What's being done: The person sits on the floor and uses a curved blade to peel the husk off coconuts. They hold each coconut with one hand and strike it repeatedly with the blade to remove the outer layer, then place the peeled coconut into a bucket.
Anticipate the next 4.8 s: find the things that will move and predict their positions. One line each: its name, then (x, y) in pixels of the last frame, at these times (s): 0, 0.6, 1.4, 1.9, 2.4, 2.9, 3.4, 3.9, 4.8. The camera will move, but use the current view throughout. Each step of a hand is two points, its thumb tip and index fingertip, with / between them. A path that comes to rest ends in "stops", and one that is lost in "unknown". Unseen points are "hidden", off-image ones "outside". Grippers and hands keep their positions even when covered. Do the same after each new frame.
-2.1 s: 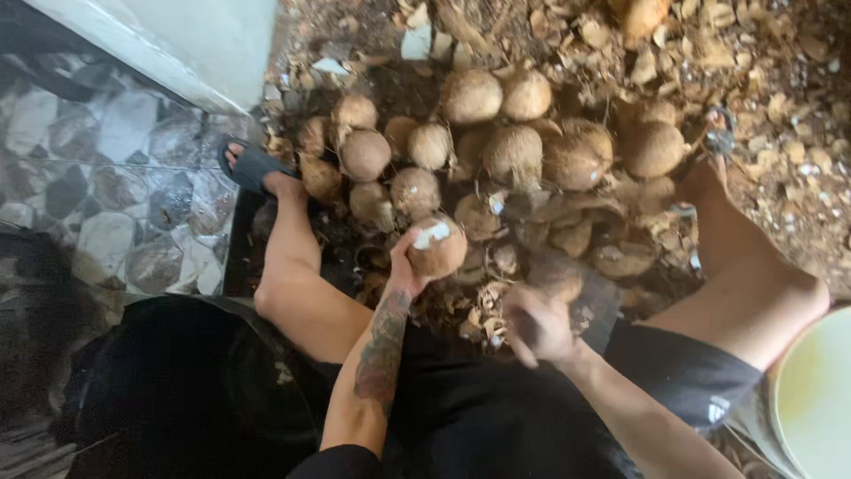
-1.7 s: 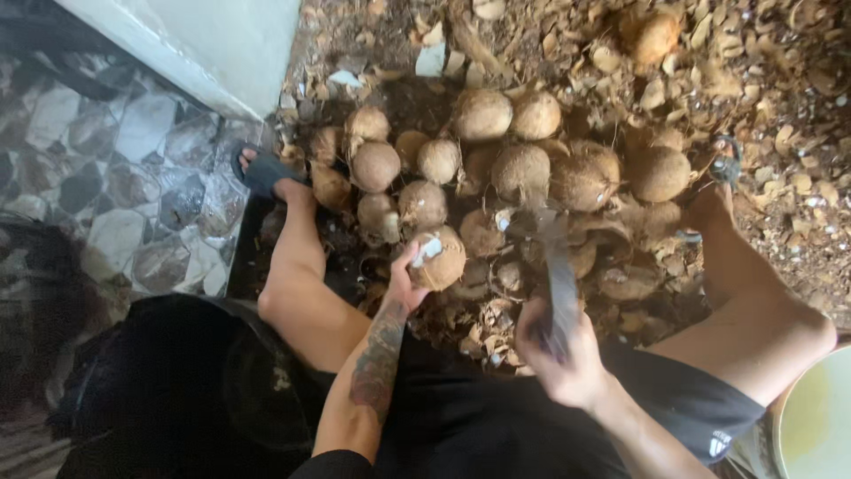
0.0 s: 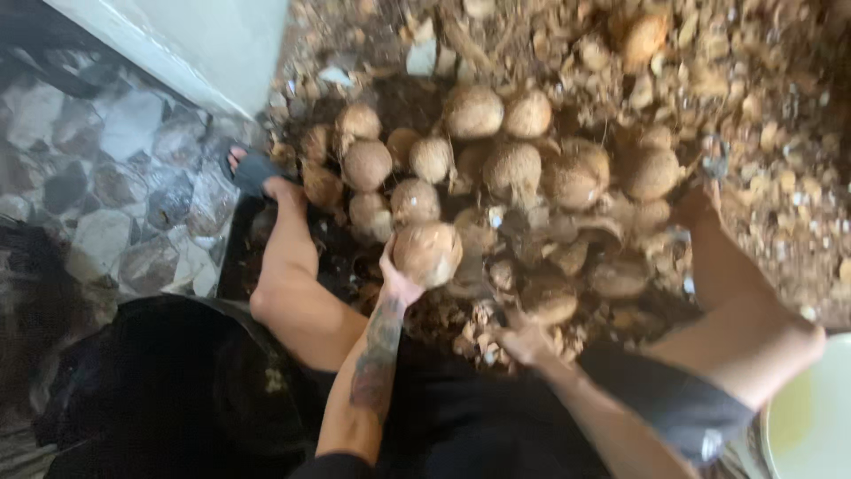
coconut with white patches: (427, 253) (432, 256) (441, 256) (444, 253) (433, 247) (439, 263) (432, 248) (432, 263) (440, 259)
curved machete: (493, 306) (504, 319) (482, 288) (534, 235) (519, 262) (497, 307) (484, 295) (615, 343) (500, 313)
left hand: (395, 239)/(428, 234) (397, 235)/(424, 236) (421, 245)/(442, 242) (419, 242)/(434, 237) (402, 236)/(425, 232) (420, 247)/(433, 252) (401, 233)/(424, 235) (406, 244)/(429, 240) (417, 234)/(435, 236)
right hand: (498, 332)/(500, 328) (501, 353)/(510, 358) (499, 344)/(508, 323) (475, 347)/(476, 353) (522, 325)/(525, 329) (485, 343)/(490, 351) (494, 344)/(498, 353) (510, 344)/(509, 344) (491, 344)/(502, 342)

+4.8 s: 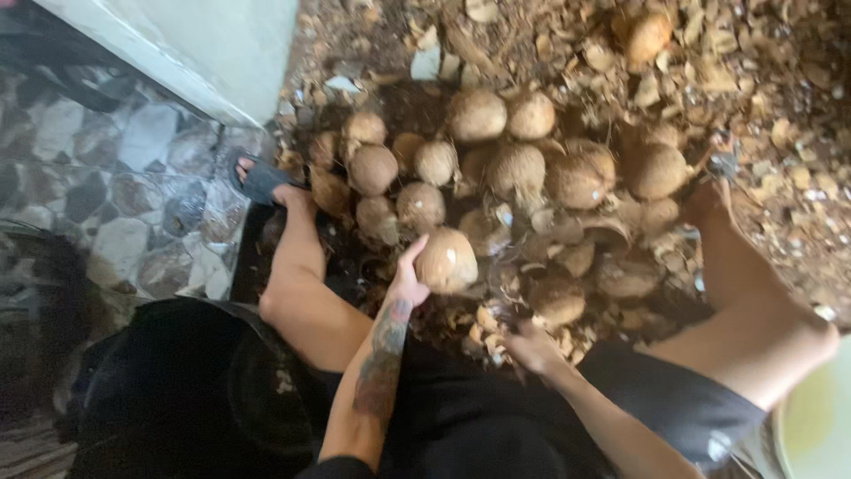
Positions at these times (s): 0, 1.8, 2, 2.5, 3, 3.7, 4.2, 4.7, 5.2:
curved machete: (505, 314) (490, 297) (510, 291) (507, 309) (491, 306) (532, 244) (515, 273) (512, 304) (479, 281)
left hand: (421, 238)/(440, 239) (416, 248)/(435, 251) (411, 249)/(428, 251) (417, 241)/(440, 248) (427, 243)/(447, 252) (412, 235)/(440, 234) (414, 230)/(444, 230) (396, 243)/(430, 234) (423, 239)/(440, 237)
right hand: (497, 345)/(508, 343) (503, 353)/(507, 343) (512, 347)/(518, 363) (505, 346)/(505, 354) (502, 347)/(506, 354) (477, 341)/(483, 349) (511, 333)/(512, 347) (506, 337)/(500, 332) (499, 332)/(503, 331)

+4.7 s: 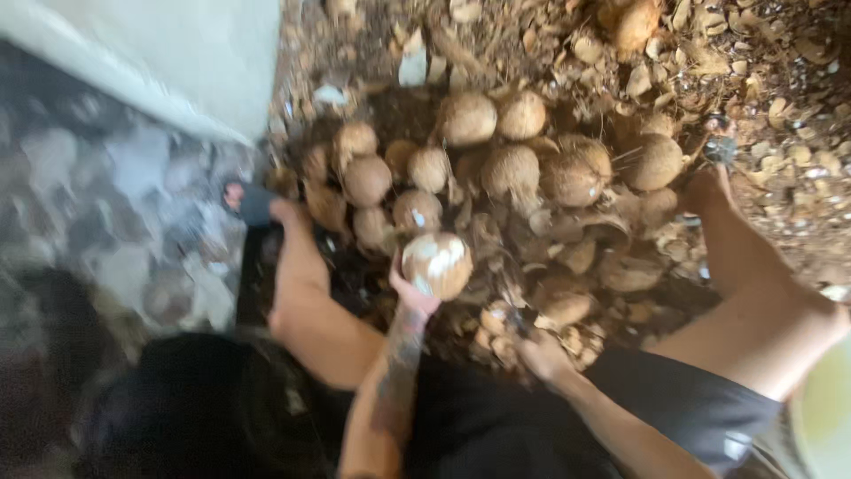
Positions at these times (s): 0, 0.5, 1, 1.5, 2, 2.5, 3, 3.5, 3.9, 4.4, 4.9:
curved machete: (513, 309) (478, 289) (589, 372) (570, 255) (497, 279) (486, 298) (534, 258) (510, 283) (553, 308) (525, 272) (504, 305)
left hand: (393, 253)/(426, 242) (420, 248)/(436, 244) (426, 249)/(445, 252) (441, 272)/(448, 262) (401, 253)/(429, 247) (411, 252)/(440, 257) (399, 247)/(437, 237) (411, 253)/(437, 251) (412, 251)/(437, 249) (412, 248)/(437, 247) (404, 250)/(442, 249)
right hand: (509, 343)/(502, 337) (501, 339)/(505, 339) (503, 362)/(508, 360) (529, 350)/(527, 355) (501, 352)/(511, 353) (504, 349)/(503, 337) (497, 364)/(510, 360) (507, 337)/(518, 366) (518, 367)/(520, 362) (518, 346)/(521, 341) (510, 354)/(510, 342)

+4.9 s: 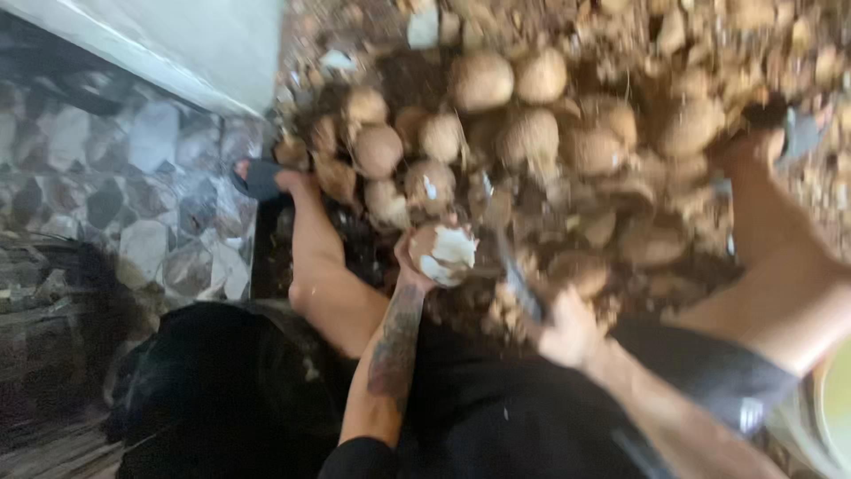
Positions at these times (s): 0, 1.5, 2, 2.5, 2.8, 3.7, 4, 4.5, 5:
coconut with white patches: (443, 254) (446, 242) (453, 246) (451, 252) (453, 245) outside outside outside outside
curved machete: (516, 277) (527, 275) (491, 263) (509, 260) (524, 262) outside outside outside outside
left hand: (413, 223)/(452, 221) (415, 224)/(444, 223) (428, 224)/(449, 226) (421, 229)/(456, 225) (428, 224)/(463, 223) outside outside outside outside
right hand: (522, 326)/(522, 315) (509, 306)/(508, 312) (520, 335)/(511, 313) (518, 316)/(524, 308) (526, 314)/(533, 317) outside outside outside outside

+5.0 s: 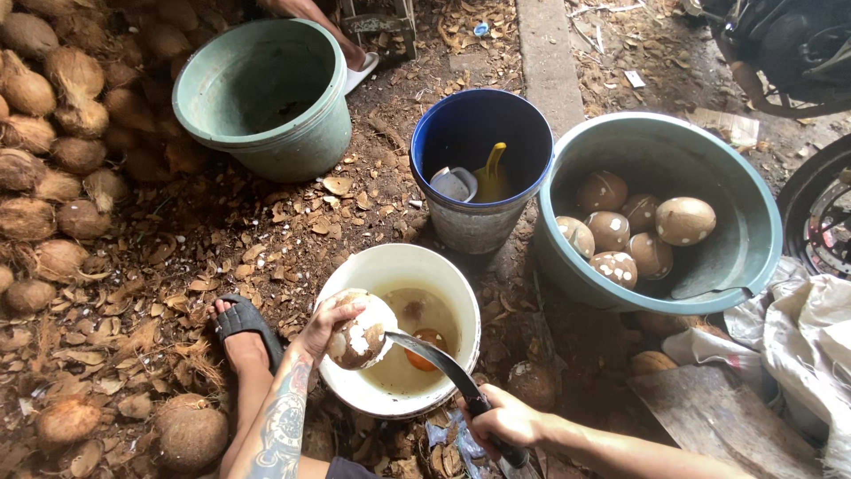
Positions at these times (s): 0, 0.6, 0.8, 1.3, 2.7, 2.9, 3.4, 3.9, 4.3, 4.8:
coconut with white patches: (359, 329) (361, 331) (362, 329) (362, 330) (360, 329) (361, 326) (356, 320) (252, 349) outside outside
curved machete: (449, 369) (453, 369) (454, 370) (454, 370) (453, 377) (454, 375) (450, 370) (375, 344) outside outside
left hand: (361, 314)/(374, 306) (370, 319)/(378, 310) (373, 319)/(378, 307) (369, 325)/(388, 316) (360, 321)/(393, 321) (388, 325)/(371, 297) (377, 319)/(363, 297) (196, 367)/(227, 354) outside outside
right hand: (480, 442)/(484, 440) (483, 442)/(485, 437) (485, 442)/(486, 438) (485, 443)/(487, 439) (486, 447)/(486, 440) (485, 446)/(485, 438) (486, 442)/(486, 439) (416, 420)/(421, 415) outside outside

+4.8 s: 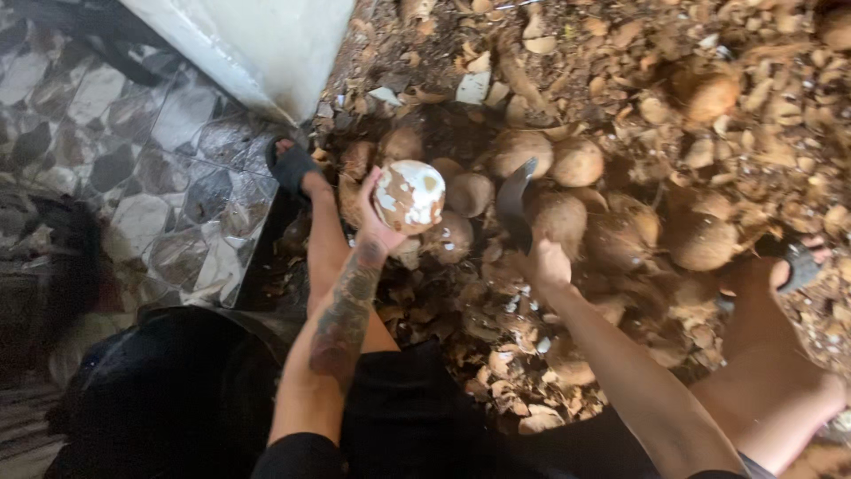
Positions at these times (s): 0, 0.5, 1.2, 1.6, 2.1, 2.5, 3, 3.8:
coconut with white patches: (408, 197) (343, 195) (124, 457) (217, 432) (264, 427) (265, 439) (261, 433) hidden
curved machete: (516, 206) (473, 218) (450, 229) stops
left hand: (376, 173)/(410, 176) (330, 191)/(339, 188) (105, 443)/(139, 421) (200, 411)/(215, 402) (252, 419)/(258, 429) (248, 440)/(260, 446) (203, 420)/(206, 430) (354, 205)/(357, 209)
right hand: (515, 255)/(533, 241) (480, 255)/(501, 241) (302, 283)/(289, 285) (324, 281)/(341, 251) (315, 239)/(333, 265) (329, 229)/(320, 252) (352, 233)/(352, 242) (526, 253)/(527, 251)

